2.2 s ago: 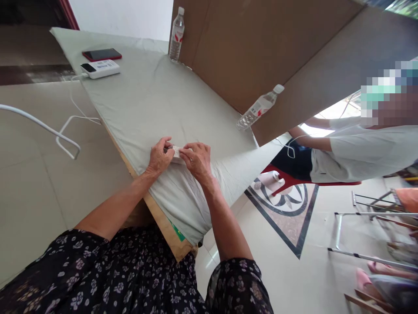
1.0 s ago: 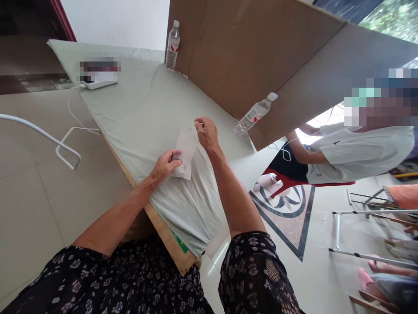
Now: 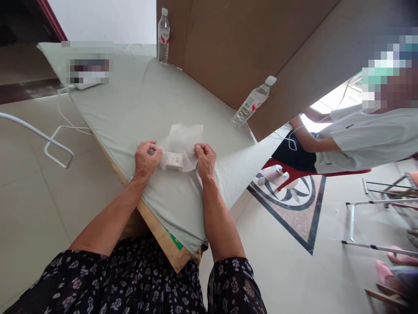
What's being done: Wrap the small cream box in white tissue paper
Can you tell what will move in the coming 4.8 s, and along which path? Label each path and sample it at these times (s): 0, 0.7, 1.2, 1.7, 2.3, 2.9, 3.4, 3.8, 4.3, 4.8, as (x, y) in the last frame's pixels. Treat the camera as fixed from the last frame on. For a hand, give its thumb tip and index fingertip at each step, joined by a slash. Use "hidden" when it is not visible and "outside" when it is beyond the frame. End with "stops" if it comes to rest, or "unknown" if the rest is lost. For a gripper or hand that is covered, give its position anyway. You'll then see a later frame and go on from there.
white tissue paper: (181, 147) (179, 145) (177, 159) (176, 156) (176, 156) (176, 156) (176, 156) (176, 156) (176, 156) (178, 144)
small cream box: (174, 160) (177, 157) (176, 158) (221, 154) (222, 159) (222, 159) (179, 151) stops
left hand: (158, 151)/(156, 152) (167, 158)/(166, 138) (163, 167)/(164, 157) (171, 176)/(171, 155) (174, 169)/(172, 149) (166, 161)/(168, 152) (167, 165)/(171, 153) (167, 164)/(170, 153) (161, 157)/(167, 148) (173, 154)/(170, 146)
right hand: (196, 145)/(194, 146) (189, 156)/(188, 149) (185, 169)/(182, 164) (214, 158)/(220, 149) (181, 158)/(184, 148) (220, 162)/(231, 152) (181, 156)/(184, 145) (178, 159)/(180, 148) (176, 184)/(175, 175) (184, 150)/(184, 152)

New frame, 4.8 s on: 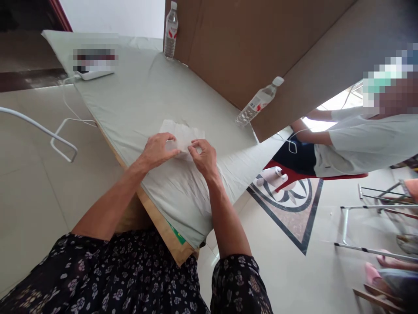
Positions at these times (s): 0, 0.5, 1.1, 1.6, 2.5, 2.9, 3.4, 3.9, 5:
left hand: (178, 150)/(175, 142) (177, 144)/(172, 145) (174, 144)/(168, 142) (160, 145)/(150, 139) (160, 143)/(151, 136) (163, 144)/(158, 145) (164, 144)/(160, 143) (171, 144)/(168, 143) (178, 152)/(181, 151)
right hand: (189, 146)/(188, 148) (186, 146)/(189, 149) (177, 153)/(175, 151) (172, 154)/(171, 149) (172, 153)/(171, 148) (172, 154)/(170, 149) (172, 154)/(171, 150) (172, 154)/(173, 143) (196, 152)/(205, 147)

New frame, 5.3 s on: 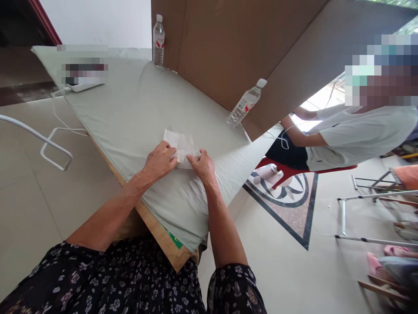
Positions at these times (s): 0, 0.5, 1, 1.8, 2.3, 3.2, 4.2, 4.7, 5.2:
white tissue paper: (181, 148) (181, 149) (176, 143) (173, 146) (174, 148) (174, 144) (176, 160) (173, 155) (176, 154)
left hand: (172, 157)/(174, 154) (172, 157)/(176, 150) (174, 157)/(176, 156) (171, 158)/(174, 146) (171, 159)/(174, 147) (171, 159)/(178, 147) (171, 159)/(171, 154) (174, 158)/(175, 154) (175, 159)/(170, 140)
right hand: (187, 154)/(197, 150) (185, 154)/(189, 150) (176, 148)/(179, 147) (179, 155)/(173, 143) (179, 149)/(174, 148) (173, 140)/(178, 141) (172, 167)/(171, 156) (174, 154)/(174, 156) (183, 156)/(183, 152)

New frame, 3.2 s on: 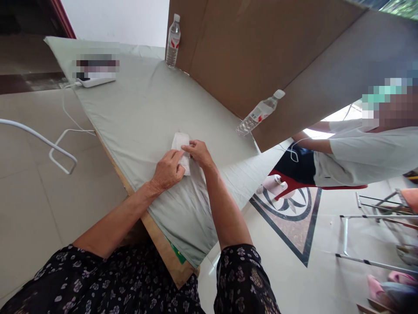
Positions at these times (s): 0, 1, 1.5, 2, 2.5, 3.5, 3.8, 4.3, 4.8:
white tissue paper: (182, 150) (183, 167) (181, 162) (184, 161) (180, 161) (181, 163) stops
left hand: (178, 166)/(186, 154) (178, 165)/(179, 160) (182, 166)/(182, 161) (183, 166)/(178, 146) (183, 165)/(183, 153) (183, 165)/(180, 158) (182, 165)/(182, 153) (182, 168)/(182, 154) (180, 166)/(179, 148)
right hand: (181, 146)/(186, 146) (179, 175)/(178, 163) (182, 161)/(181, 162) (192, 164)/(192, 159) (182, 162)/(180, 160) (186, 157)/(184, 160) (179, 173)/(182, 159) (181, 170)/(185, 154) (185, 156)/(184, 152)

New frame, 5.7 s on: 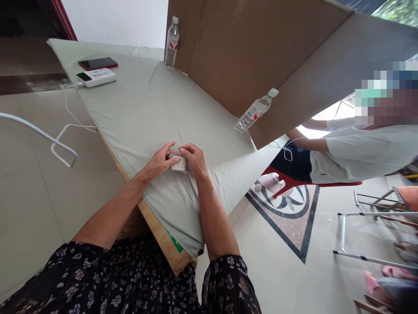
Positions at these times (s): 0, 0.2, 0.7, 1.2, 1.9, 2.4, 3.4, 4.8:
left hand: (179, 159)/(176, 143) (178, 154)/(175, 143) (171, 150)/(174, 146) (170, 152)/(173, 145) (165, 145)/(166, 138) (170, 149)/(171, 144) (169, 151)/(173, 149) (168, 154)/(172, 149)
right hand: (180, 149)/(180, 150) (180, 151)/(180, 152) (175, 166)/(171, 156) (174, 164)/(169, 157) (182, 162)/(190, 148) (183, 162)/(188, 150) (171, 168)/(178, 153) (170, 169)/(170, 158)

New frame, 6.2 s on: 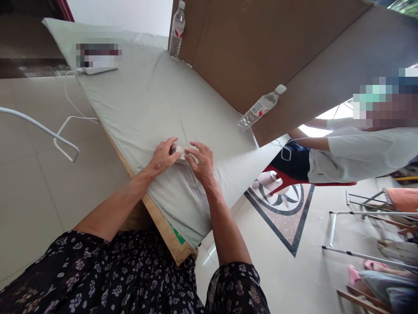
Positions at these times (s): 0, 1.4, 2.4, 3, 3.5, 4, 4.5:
white tissue paper: (180, 152) (187, 146) (191, 146) (188, 143) (195, 146) (189, 154) (189, 154)
small cream box: hidden hidden (182, 156) (179, 154) (186, 152) (183, 154) (212, 150)
left hand: (179, 153)/(179, 139) (185, 154)/(184, 140) (182, 146)/(175, 136) (162, 138)/(160, 141) (182, 144)/(185, 133) (171, 159)/(172, 150) (179, 163)/(176, 143)
right hand: (187, 154)/(183, 151) (194, 112)/(193, 116) (202, 141)/(199, 145) (207, 140)/(204, 143) (203, 142)/(205, 140) (191, 167)/(187, 165) (208, 154)/(213, 143)

